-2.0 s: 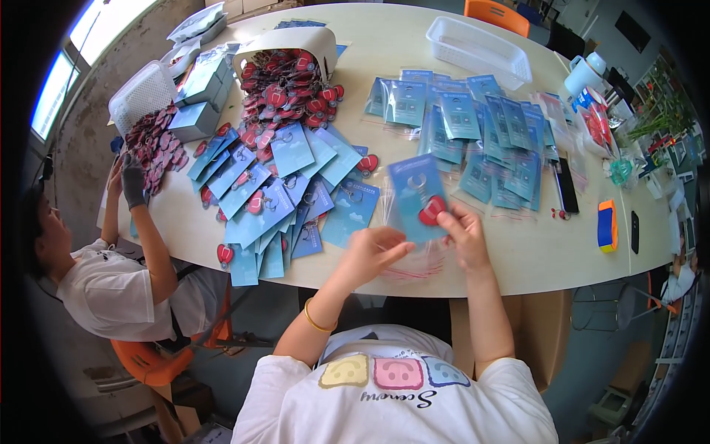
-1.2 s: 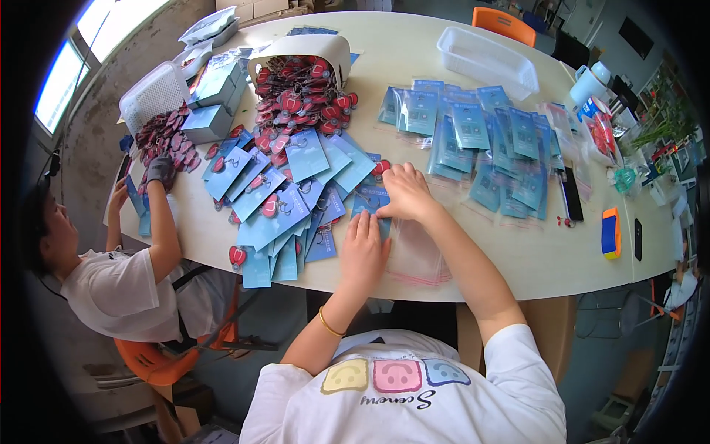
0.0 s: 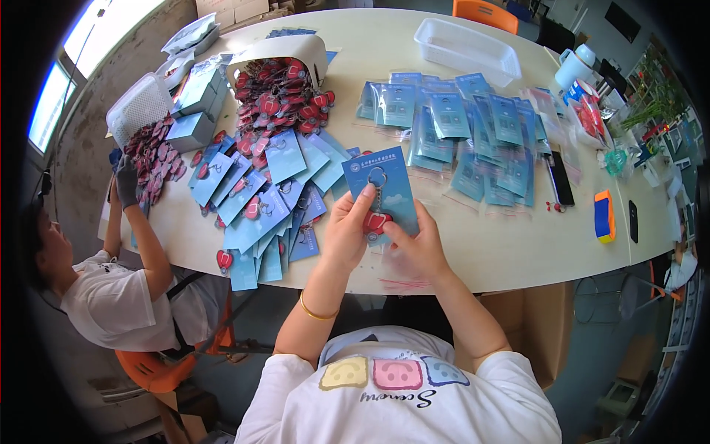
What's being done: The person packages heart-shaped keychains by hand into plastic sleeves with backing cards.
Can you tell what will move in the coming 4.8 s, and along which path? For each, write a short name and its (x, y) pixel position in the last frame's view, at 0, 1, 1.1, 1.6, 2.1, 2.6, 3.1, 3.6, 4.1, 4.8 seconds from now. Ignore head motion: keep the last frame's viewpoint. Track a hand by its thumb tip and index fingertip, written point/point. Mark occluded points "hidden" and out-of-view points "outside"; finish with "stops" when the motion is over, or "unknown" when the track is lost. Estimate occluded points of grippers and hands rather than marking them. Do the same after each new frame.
blue card with heart keychain: (380, 195) (407, 193) (406, 193) (430, 189) (429, 198) (392, 229) (382, 219) (367, 188) (465, 111) (443, 96)
clear plastic sleeve: hidden (384, 238) (383, 237) (380, 210) (324, 184) (332, 170) (367, 195) (370, 193) (465, 113) (443, 98)
left hand: (368, 188)/(382, 188) (388, 236)/(370, 225) (387, 236)/(370, 227) (357, 210)/(361, 209) (320, 189)/(321, 196) (328, 186)/(332, 186) (372, 217)/(372, 212) (377, 220)/(379, 210) (324, 218)/(313, 199) (315, 232)/(296, 205)
right hand: (389, 221)/(395, 203) (413, 212)/(417, 209) (409, 213)/(413, 210) (430, 208)/(429, 195) (437, 216)/(433, 205) (401, 251)/(397, 239) (394, 241)/(388, 224) (394, 238)/(394, 219) (473, 140)/(479, 137) (327, 215)/(331, 205)

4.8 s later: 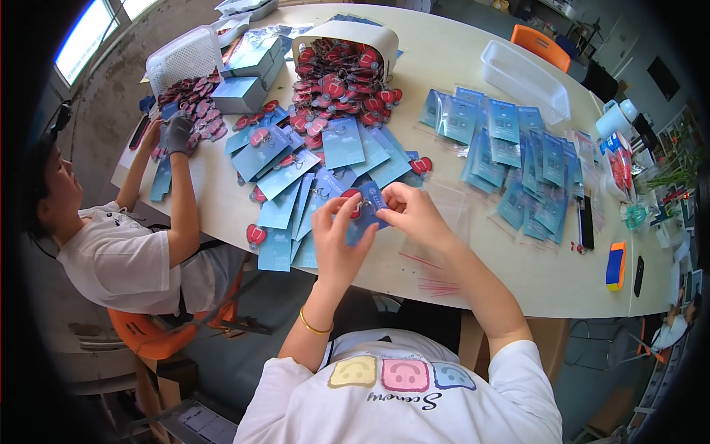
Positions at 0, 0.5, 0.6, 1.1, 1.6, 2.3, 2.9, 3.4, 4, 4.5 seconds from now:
blue card with heart keychain: (364, 211) (430, 227) (430, 222) (457, 231) (463, 227) (418, 242) (423, 245) (421, 236) (419, 204) (545, 164)
clear plastic sleeve: hidden hidden hidden (432, 228) (429, 218) (403, 176) (410, 201) (411, 198) (422, 210) (544, 168)
left hand: (365, 227)/(354, 196) (418, 218)/(434, 212) (423, 213)/(436, 211) (413, 230)/(396, 221) (410, 235)/(403, 230) (394, 196)/(410, 187) (409, 223)/(415, 216) (420, 219)/(430, 215) (428, 237)/(435, 229) (351, 204)/(333, 177)
right hand: (379, 212)/(383, 203) (456, 197)/(451, 185) (468, 202)/(467, 186) (468, 239)/(469, 242) (473, 237)/(471, 241) (431, 260)/(429, 251) (441, 259)/(433, 248) (438, 250)/(432, 238) (426, 252)/(432, 242) (542, 184)/(541, 182)

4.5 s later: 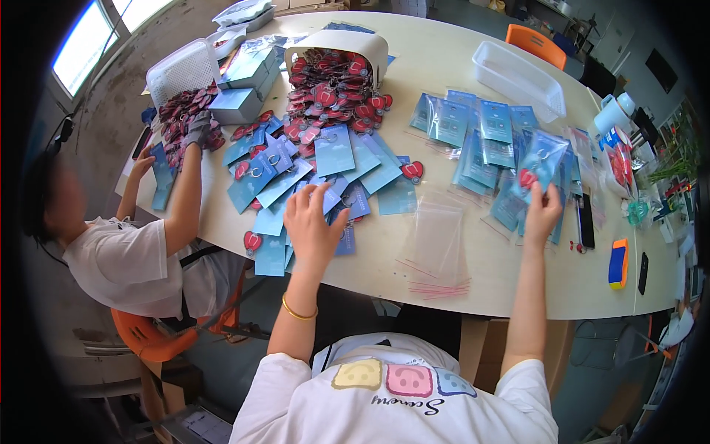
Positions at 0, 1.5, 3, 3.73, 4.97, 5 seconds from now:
blue card with heart keychain: (334, 150) (437, 191) (440, 239) (429, 233) (424, 196) (423, 195)
clear plastic sleeve: hidden hidden (411, 179) (399, 185) (425, 202) (424, 201)
left hand: (344, 210)/(325, 185) (426, 193)/(438, 198) (377, 177)/(371, 183) (399, 183)/(401, 184) (431, 221)/(434, 216) (434, 225)/(437, 220)
right hand: (537, 184)/(536, 182) (452, 206)/(451, 197) (446, 252)/(445, 247) (435, 251)/(434, 241) (437, 245)/(434, 245) (438, 244)/(435, 243)

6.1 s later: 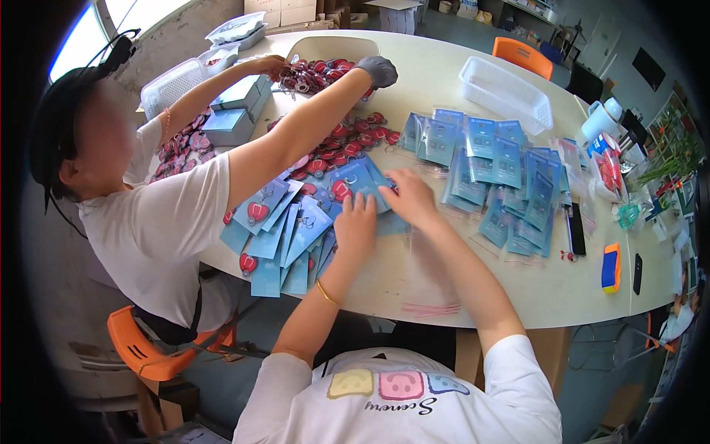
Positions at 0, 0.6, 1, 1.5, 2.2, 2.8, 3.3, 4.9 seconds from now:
blue card with heart keychain: (362, 184) (386, 192) (434, 211) (451, 221) (461, 240) (467, 216) (437, 262) (428, 234)
clear plastic sleeve: hidden hidden hidden hidden (418, 244) (435, 275) (384, 187) (428, 238)
left hand: (366, 216)/(366, 195) (355, 199)/(334, 179) (421, 215)/(428, 221) (436, 222)/(441, 227) (414, 253)/(403, 253) (424, 264)/(426, 264) (401, 206)/(405, 206) (426, 229)/(433, 230)
right hand: (383, 190)/(389, 174) (405, 191)/(403, 185) (428, 240)/(450, 211) (450, 243)/(468, 225) (455, 255)/(458, 250) (462, 237)/(456, 227) (434, 281)/(430, 269) (444, 273)/(446, 255)

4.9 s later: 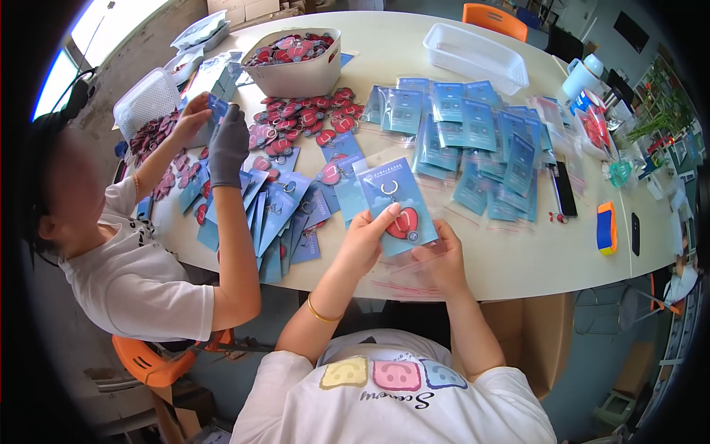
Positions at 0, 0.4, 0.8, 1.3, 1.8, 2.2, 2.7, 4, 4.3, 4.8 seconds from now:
blue card with heart keychain: (396, 206) (480, 137) (494, 127) stops
clear plastic sleeve: (397, 211) (480, 140) (494, 129) stops
blue card with heart keychain: (347, 183) (347, 183) (351, 178) (348, 175) (386, 182) (395, 183) (433, 206) (446, 196) (397, 224) (402, 227)
clear plastic sleeve: hidden hidden hidden hidden hidden hidden (398, 234) (342, 168) (347, 178) (362, 160)
left hand: (391, 202)/(399, 202) (380, 214)/(367, 192) (376, 226)/(360, 192) (329, 196)/(306, 172) (374, 184)/(385, 197) (379, 188)/(388, 199) (393, 239)/(375, 229) (367, 190)/(372, 191) (356, 177)/(361, 177) (383, 187)/(386, 182)
right hand: (418, 246)/(419, 227) (480, 161)/(483, 156) (366, 183)/(378, 168) (377, 172)/(383, 164) (399, 199)/(417, 177) (410, 214)/(414, 206) (438, 217)/(437, 220) (453, 211)/(447, 209) (410, 244)/(404, 239) (411, 241)/(405, 234)

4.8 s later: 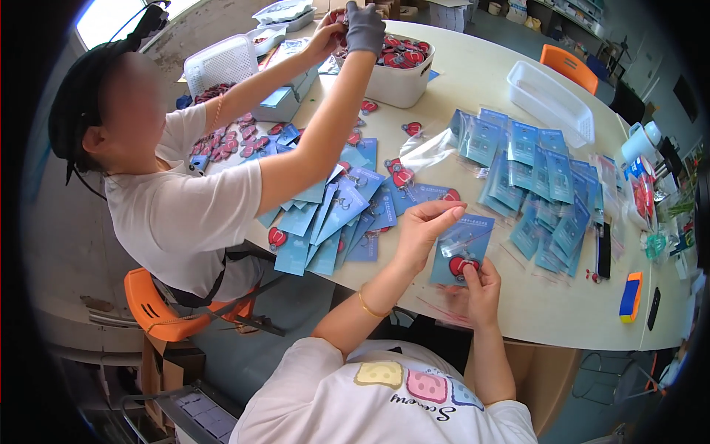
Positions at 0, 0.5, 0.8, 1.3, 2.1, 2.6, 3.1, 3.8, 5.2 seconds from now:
blue card with heart keychain: (461, 250) (452, 245) (445, 237) (448, 217) (573, 183) stops
clear plastic sleeve: (439, 178) (448, 211) (445, 223) (451, 223) (573, 185) stops
blue card with heart keychain: (422, 200) (422, 200) (422, 200) (424, 202) (427, 204) (427, 199) (452, 198) (488, 238) (452, 253)
clear plastic sleeve: hidden hidden hidden hidden hidden hidden hidden (449, 261) (420, 169)
left hand: (456, 208)/(458, 204) (458, 237)/(460, 231) (454, 220)/(458, 217) (466, 235)/(467, 238) (430, 250)/(432, 222) (425, 214)/(422, 195) (448, 224)/(458, 215) (444, 270)/(431, 241) (436, 207)/(439, 204)
right hand: (465, 265)/(461, 257) (469, 263)/(462, 257) (464, 259)/(458, 252) (482, 259)/(481, 245) (426, 204)/(440, 175) (438, 209)/(444, 180) (458, 236)/(478, 213) (490, 257)/(491, 252) (464, 277)/(465, 269)

